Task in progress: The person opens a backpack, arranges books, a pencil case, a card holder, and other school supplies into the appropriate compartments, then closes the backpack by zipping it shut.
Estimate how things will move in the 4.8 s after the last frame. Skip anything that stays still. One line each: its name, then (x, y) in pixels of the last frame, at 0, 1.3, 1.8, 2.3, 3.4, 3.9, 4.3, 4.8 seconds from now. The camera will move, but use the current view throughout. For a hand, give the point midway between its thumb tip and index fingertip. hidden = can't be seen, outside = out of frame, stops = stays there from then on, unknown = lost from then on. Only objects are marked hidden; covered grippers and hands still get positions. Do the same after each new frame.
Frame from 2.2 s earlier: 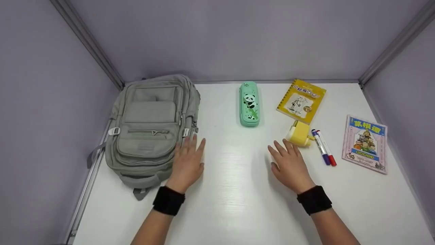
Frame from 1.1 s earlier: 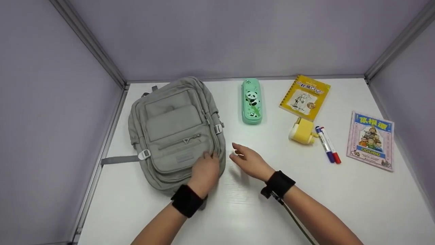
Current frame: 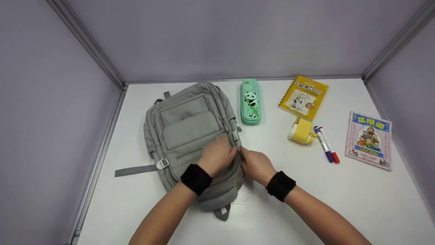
left hand: (232, 144) (234, 130) (233, 132) (233, 133) (232, 131) (232, 130) (233, 129) (234, 133)
right hand: (240, 151) (235, 128) (237, 128) (236, 128) (245, 137) (249, 149) (251, 157) (252, 159)

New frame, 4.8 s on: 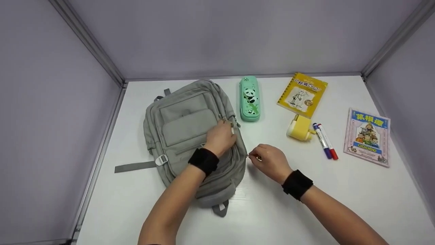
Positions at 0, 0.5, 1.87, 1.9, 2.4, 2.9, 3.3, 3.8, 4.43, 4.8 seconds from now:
left hand: (233, 130) (239, 158) (239, 151) (239, 153) (240, 162) (245, 154) (245, 154) (239, 177) (232, 178) (229, 180)
right hand: (251, 155) (250, 155) (245, 169) (245, 168) (246, 168) (246, 176) (237, 182) (239, 180) (241, 168) (234, 174)

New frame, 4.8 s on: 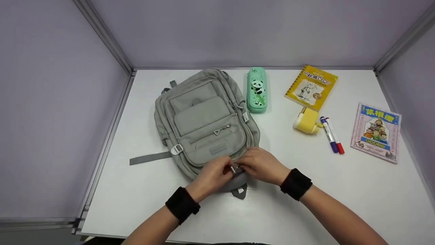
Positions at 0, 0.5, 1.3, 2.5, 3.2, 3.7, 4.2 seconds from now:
left hand: (234, 169) (229, 169) (222, 176) (224, 173) (209, 177) (209, 178) (204, 176)
right hand: (239, 163) (239, 164) (239, 165) (232, 169) (232, 168) (219, 173) (218, 172)

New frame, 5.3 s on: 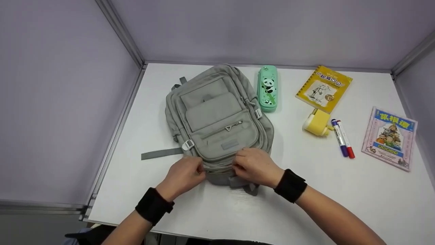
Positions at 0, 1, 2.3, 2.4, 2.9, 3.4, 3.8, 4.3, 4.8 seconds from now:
left hand: (203, 172) (214, 176) (198, 163) (197, 163) (193, 162) (193, 163) (191, 159) (182, 150) (179, 145)
right hand: (236, 165) (230, 175) (227, 162) (227, 161) (229, 163) (217, 167) (213, 159) (211, 153) (211, 154)

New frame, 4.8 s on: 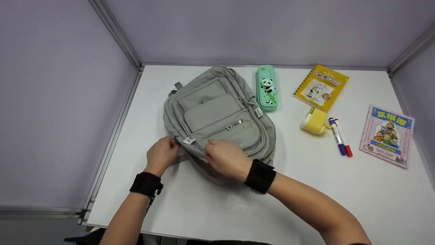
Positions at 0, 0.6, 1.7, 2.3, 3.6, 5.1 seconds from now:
left hand: (177, 147) (208, 150) (218, 152) (234, 147) (215, 131) (216, 127)
right hand: (208, 155) (207, 156) (261, 148) (257, 137) (359, 125) (391, 155)

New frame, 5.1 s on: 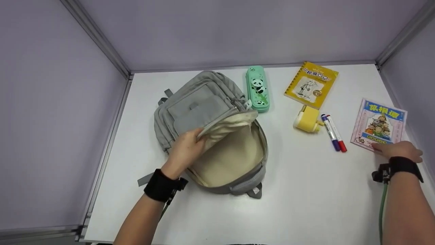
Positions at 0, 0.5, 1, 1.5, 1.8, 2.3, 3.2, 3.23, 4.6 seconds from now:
pink illustrated book: (379, 126) (382, 126) (385, 119) (365, 96) (322, 104) (286, 138) (235, 143) (234, 143) (222, 141)
right hand: (384, 147) (394, 144) (404, 135) (380, 113) (344, 115) (310, 136) (258, 136) (257, 135) (234, 124)

